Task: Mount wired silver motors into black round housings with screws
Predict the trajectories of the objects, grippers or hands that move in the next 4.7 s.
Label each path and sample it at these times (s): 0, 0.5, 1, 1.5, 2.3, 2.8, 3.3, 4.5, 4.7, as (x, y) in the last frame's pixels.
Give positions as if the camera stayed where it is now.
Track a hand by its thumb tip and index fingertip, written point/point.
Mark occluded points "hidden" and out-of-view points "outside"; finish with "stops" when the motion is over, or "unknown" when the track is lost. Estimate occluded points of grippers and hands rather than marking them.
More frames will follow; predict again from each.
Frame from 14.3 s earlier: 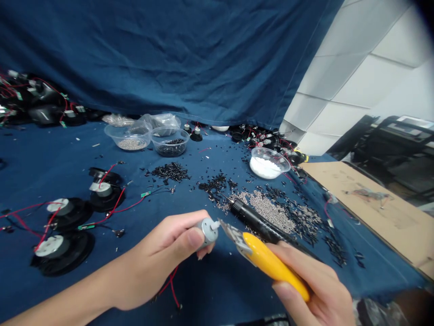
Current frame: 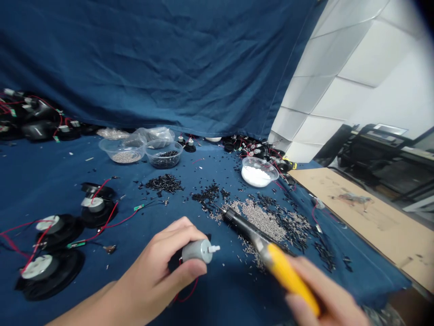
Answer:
silver motor with wires: (197, 253) (192, 230) (197, 239) (198, 246) (214, 221) (207, 230) (197, 227) (192, 236) (194, 228)
yellow utility knife: (285, 271) (286, 219) (291, 224) stops
black round housing: (175, 262) (175, 262) (175, 262) (175, 262) (175, 262) (191, 246) (188, 243) (184, 242) (185, 239)
left hand: (209, 262)/(205, 262) (198, 218)/(207, 225) (200, 225)/(205, 231) (192, 228)/(214, 214) (195, 286)/(218, 242) (200, 264)/(203, 234) (195, 259)/(188, 238) (193, 263)/(189, 237) (197, 258)/(193, 232)
right hand: (299, 273)/(294, 253) (289, 223)/(289, 218) (199, 258)/(186, 253) (203, 259)/(196, 240) (207, 230)/(209, 212) (204, 228)/(204, 226) (193, 233)/(196, 230) (185, 244)/(194, 242) (189, 232)/(192, 232)

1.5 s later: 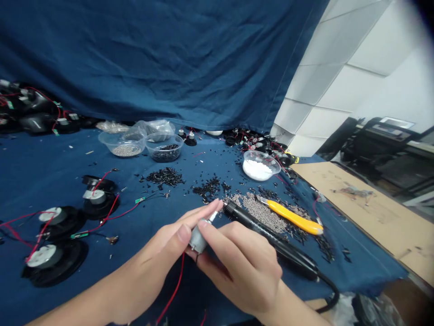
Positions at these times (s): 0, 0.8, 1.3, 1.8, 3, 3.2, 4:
silver motor with wires: (199, 237) (216, 213) (208, 221) (199, 219) (193, 228) (195, 221) (191, 223)
black round housing: (197, 249) (197, 249) (191, 237) (191, 233) (188, 232) (189, 228) (174, 216)
left hand: (193, 219)/(216, 206) (196, 275)/(219, 233) (201, 255)/(204, 226) (196, 250)/(189, 230) (195, 253)/(190, 229) (199, 249)/(195, 224) (187, 215)/(186, 209)
right hand: (205, 249)/(197, 231) (208, 221)/(210, 204) (205, 220)/(205, 218) (194, 225)/(197, 222) (186, 235)/(195, 234) (190, 224)/(193, 224) (189, 231)/(190, 219)

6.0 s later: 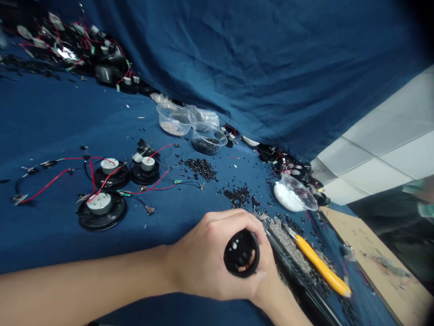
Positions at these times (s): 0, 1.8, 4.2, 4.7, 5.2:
silver motor with wires: (235, 245) (243, 241) (238, 248) (235, 221) (235, 213)
black round housing: (241, 253) (249, 246) (247, 255) (234, 221) (234, 211)
left hand: (259, 273)/(268, 251) (264, 257)/(270, 235) (258, 261)/(269, 248) (259, 248)/(255, 205) (253, 240)/(250, 213)

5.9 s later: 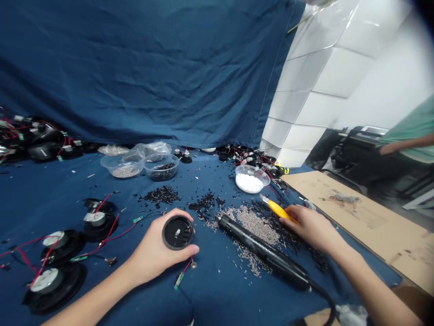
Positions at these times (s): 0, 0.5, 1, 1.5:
yellow utility knife: (283, 214) (286, 223) stops
right hand: (281, 218)/(284, 218) (206, 216)/(205, 213) (201, 205)/(202, 209) (206, 203)/(210, 211)

